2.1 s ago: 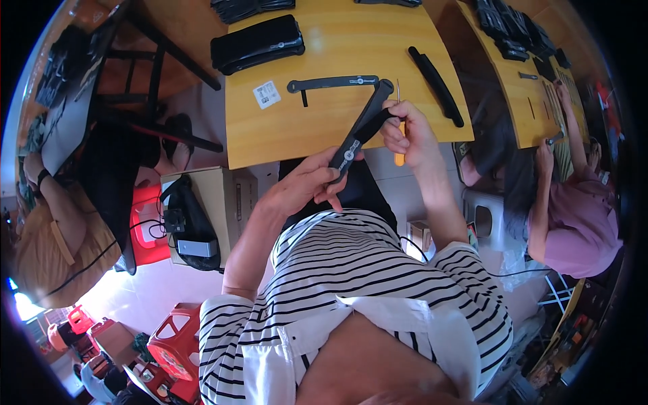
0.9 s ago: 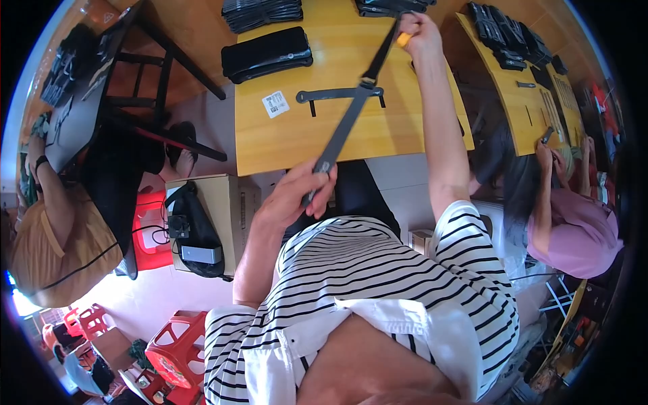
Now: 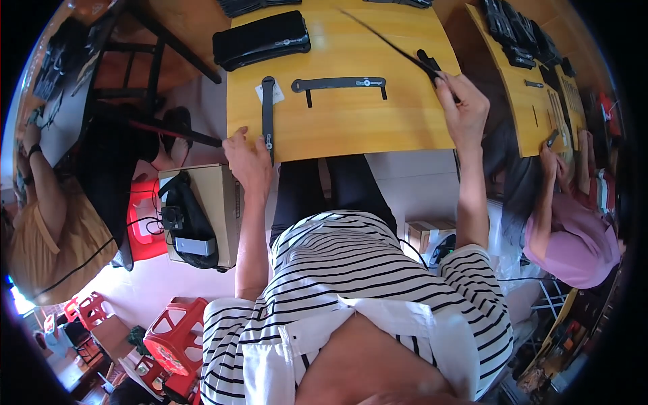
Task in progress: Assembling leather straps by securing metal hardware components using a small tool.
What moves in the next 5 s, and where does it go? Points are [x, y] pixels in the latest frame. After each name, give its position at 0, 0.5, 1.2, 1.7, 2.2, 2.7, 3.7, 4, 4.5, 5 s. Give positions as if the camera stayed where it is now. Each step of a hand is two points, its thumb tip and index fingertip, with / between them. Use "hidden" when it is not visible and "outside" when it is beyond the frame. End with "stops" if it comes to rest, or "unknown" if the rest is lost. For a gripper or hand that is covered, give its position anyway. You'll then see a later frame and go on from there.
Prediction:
small yellow-handled screwdriver: hidden hidden [411, 116] [402, 97] [399, 94] [397, 93] [395, 92] [394, 92] [392, 90] [389, 85]
bunch of dark gray logo straps: [267, 119] [271, 106] stops
dark gray logo strap: [393, 47] [330, 119] [341, 92] [340, 84] stops
left hand: [262, 136]/[249, 130] [305, 110]/[329, 109] [293, 99]/[299, 96] [293, 91]/[293, 90] [293, 91]/[293, 90] [295, 90]/[293, 90] [296, 90]/[292, 91] [296, 90]/[292, 91] stops
right hand: [441, 82]/[441, 74] [393, 134]/[389, 116] [394, 100]/[390, 104] [387, 89]/[386, 94] [389, 89]/[388, 92] stops

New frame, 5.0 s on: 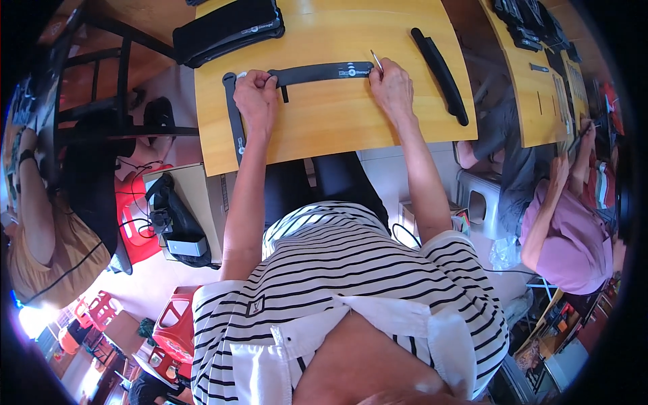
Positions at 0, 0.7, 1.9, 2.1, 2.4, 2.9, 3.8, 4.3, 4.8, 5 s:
small yellow-handled screwdriver: [380, 68] [365, 42] [307, 168] [311, 168] [329, 183] [312, 188] [315, 191] [313, 195] [310, 181] [316, 185]
bunch of dark gray logo straps: [235, 117] [235, 117] [236, 129] [238, 131] [231, 140] [210, 148] [202, 167] [222, 208] [256, 225] [248, 218]
left hand: [270, 77]/[265, 77] [333, 94]/[314, 62] [261, 135]/[260, 135] [260, 139]/[269, 134] [250, 142]/[264, 134] [251, 149]/[254, 136] [260, 154]/[252, 141] [268, 161]/[249, 152] [281, 161]/[265, 155] [279, 159]/[265, 152]
right hand: [376, 70]/[381, 73] [357, 46]/[368, 43] [283, 167]/[280, 152] [282, 174]/[279, 153] [317, 165]/[295, 154] [315, 185]/[293, 165] [310, 182]/[293, 152] [308, 180]/[298, 140] [306, 167]/[302, 127] [308, 165]/[297, 129]

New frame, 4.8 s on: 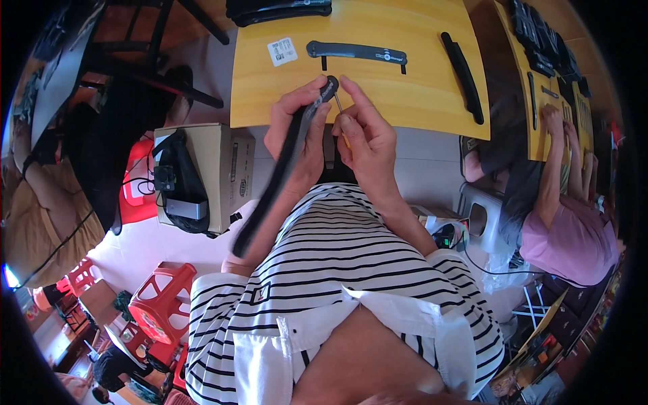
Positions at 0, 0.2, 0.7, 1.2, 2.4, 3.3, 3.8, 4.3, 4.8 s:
small yellow-handled screwdriver: [344, 132] [349, 137] [369, 148] [366, 140] [369, 159] [364, 167] [366, 161] [378, 154] [374, 157]
bunch of dark gray logo straps: [289, 157] [280, 151] [264, 87] [284, 86] [307, 88] [311, 92] [326, 97] [340, 115] [358, 108]
dark gray logo strap: hidden hidden hidden hidden hidden hidden hidden [355, 152] [365, 115]
left hand: [324, 102]/[311, 92] [321, 101]/[310, 91] [318, 100]/[315, 87] [316, 100]/[320, 94] [328, 127]/[338, 114] [330, 147]/[337, 125] [340, 154]/[345, 136] [348, 166]/[360, 135] [351, 157]/[363, 144]
right hand: [344, 116]/[345, 82] [346, 114]/[339, 83] [362, 129]/[347, 113] [364, 131]/[346, 114] [356, 149]/[337, 131] [352, 154]/[333, 141] [345, 167]/[348, 159] [364, 145]/[373, 156] [362, 151]/[366, 162]

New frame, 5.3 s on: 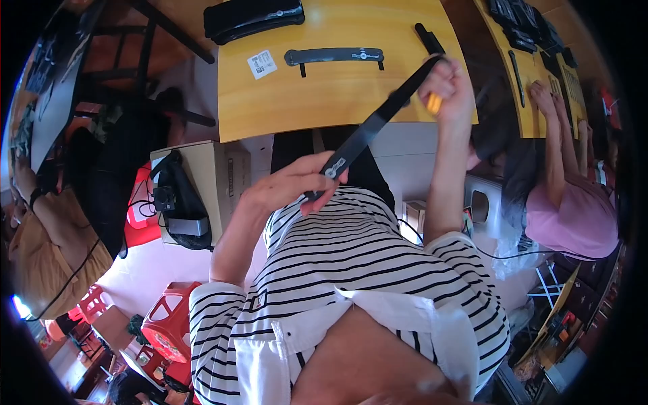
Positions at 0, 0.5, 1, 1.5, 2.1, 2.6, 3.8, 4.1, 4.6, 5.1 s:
small yellow-handled screwdriver: [436, 96] [499, 53] [476, 73] [444, 89] [409, 107] [407, 67] [398, 70] stops
bunch of dark gray logo straps: [354, 145] [262, 112] [262, 90] [259, 85] stops
dark gray logo strap: [409, 88] [488, 23] [433, 36] [326, 90] [332, 90] [332, 65] stops
left hand: [331, 180]/[340, 178] [263, 142]/[274, 147] [259, 111]/[247, 105] [314, 83]/[335, 84] [292, 83]/[295, 82] [290, 64]/[291, 67] [289, 67]/[286, 71] [289, 66]/[285, 70] unknown
right hand: [443, 55]/[450, 70] [504, 29]/[506, 42] [461, 56]/[462, 48] [386, 124]/[375, 109] [388, 99]/[387, 101] [386, 64]/[388, 67] [381, 66]/[384, 70] [380, 66]/[384, 71] unknown

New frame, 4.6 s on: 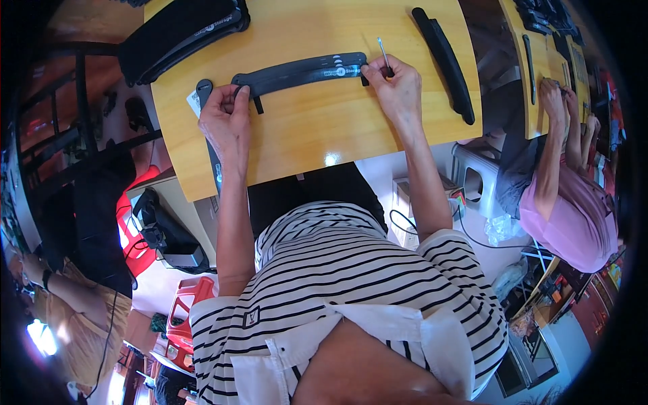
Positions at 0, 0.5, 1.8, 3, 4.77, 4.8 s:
small yellow-handled screwdriver: [389, 71] [386, 71] [385, 70] [383, 49] [295, 203] [295, 205]
bunch of dark gray logo straps: [210, 142] [210, 142] [210, 142] [210, 142] [220, 155] [219, 156]

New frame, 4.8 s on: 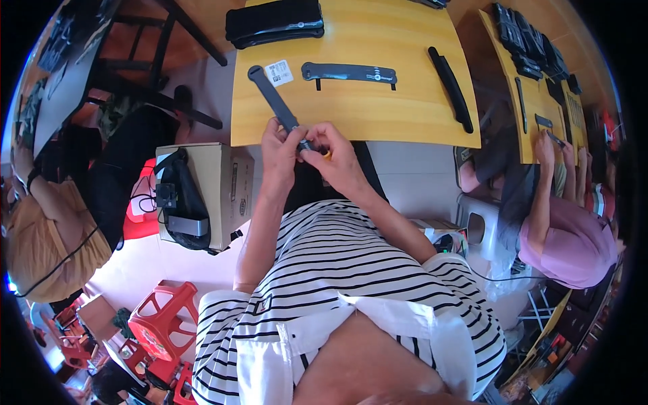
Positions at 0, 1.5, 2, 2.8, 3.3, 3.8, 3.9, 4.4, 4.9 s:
small yellow-handled screwdriver: [327, 155] [344, 173] [340, 171] [345, 151] [349, 162] [360, 162] [362, 162] [359, 146] [360, 153]
bunch of dark gray logo straps: [278, 106] [249, 133] [269, 179] [247, 150] [268, 166] [259, 112] [265, 111] [273, 105] [295, 102]
left hand: [301, 126]/[296, 121] [301, 126]/[294, 116] [313, 135]/[296, 127] [299, 125]/[290, 118] [310, 128]/[301, 120] [309, 119]/[308, 112] [310, 121]/[310, 116] [322, 118]/[320, 109] [324, 128]/[331, 130]
right hand: [307, 149]/[313, 135] [334, 154]/[327, 119] [333, 150]/[325, 118] [340, 147]/[329, 116] [345, 141]/[332, 116] [347, 146]/[334, 129] [349, 148]/[337, 132] [351, 142]/[336, 119] [351, 149]/[335, 137]

